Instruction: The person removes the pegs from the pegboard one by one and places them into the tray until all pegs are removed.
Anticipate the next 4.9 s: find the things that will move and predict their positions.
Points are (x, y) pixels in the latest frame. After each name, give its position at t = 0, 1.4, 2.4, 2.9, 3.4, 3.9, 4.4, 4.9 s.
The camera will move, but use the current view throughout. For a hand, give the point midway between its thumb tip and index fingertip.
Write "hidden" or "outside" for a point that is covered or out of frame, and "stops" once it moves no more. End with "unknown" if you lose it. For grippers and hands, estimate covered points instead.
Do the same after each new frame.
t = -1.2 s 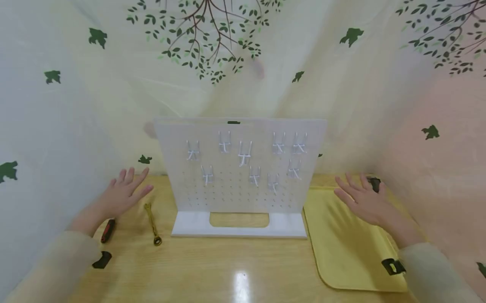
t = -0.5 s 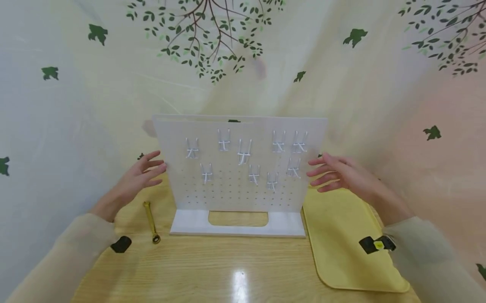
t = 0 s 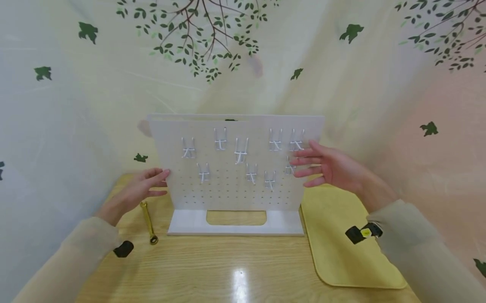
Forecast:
white pegboard hook: (297, 143) (297, 142) (297, 142) (298, 142) (297, 142) (309, 145) (333, 156) (326, 175)
right hand: (301, 150) (292, 148) (293, 146) (293, 148) (294, 147) (303, 151) (330, 161) (326, 178)

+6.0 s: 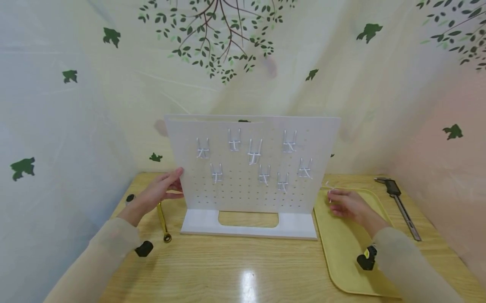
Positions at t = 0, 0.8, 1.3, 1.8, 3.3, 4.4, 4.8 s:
right hand: (327, 194) (324, 199) (324, 199) (325, 200) (338, 185) (314, 152) (295, 147)

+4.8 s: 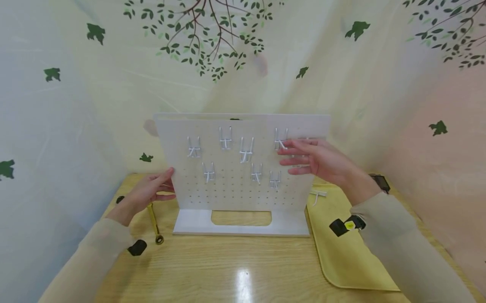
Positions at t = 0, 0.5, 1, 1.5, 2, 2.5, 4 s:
white pegboard hook: (281, 141) (281, 141) (282, 143) (281, 144) (282, 144) (282, 143) (313, 153)
right hand: (286, 145) (279, 148) (278, 149) (278, 148) (279, 148) (278, 147) (309, 161)

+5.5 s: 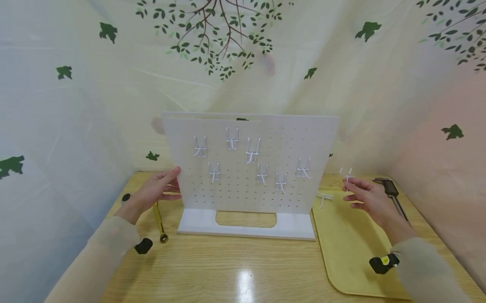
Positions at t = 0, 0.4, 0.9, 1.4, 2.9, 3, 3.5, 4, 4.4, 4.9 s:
white pegboard hook: (346, 179) (344, 190) (343, 192) stops
right hand: (345, 183) (344, 192) (342, 197) (342, 201) (343, 201) (343, 201) (345, 201) (346, 194) (333, 187) (302, 174)

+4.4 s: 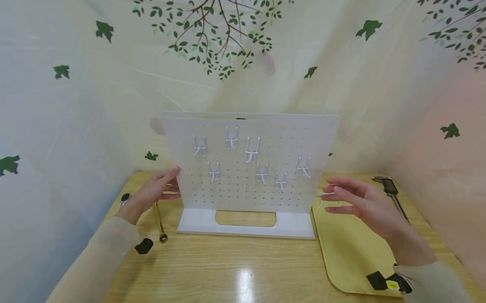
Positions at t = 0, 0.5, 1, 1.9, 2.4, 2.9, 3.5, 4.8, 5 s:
right hand: (331, 186) (301, 173) (277, 165) (249, 161) stops

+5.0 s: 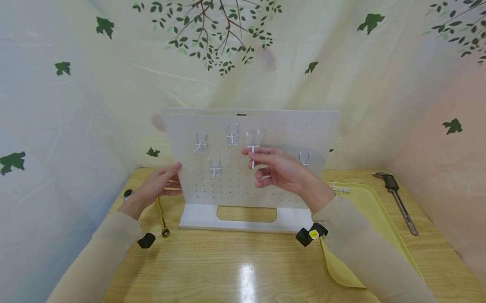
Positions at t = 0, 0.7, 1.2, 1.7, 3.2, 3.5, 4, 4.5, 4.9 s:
white pegboard hook: (253, 149) (273, 158) (296, 161) (335, 164) (369, 192) (367, 195) (362, 198) stops
right hand: (246, 155) (267, 164) (289, 167) (328, 169) (364, 195) (361, 199) (356, 201) stops

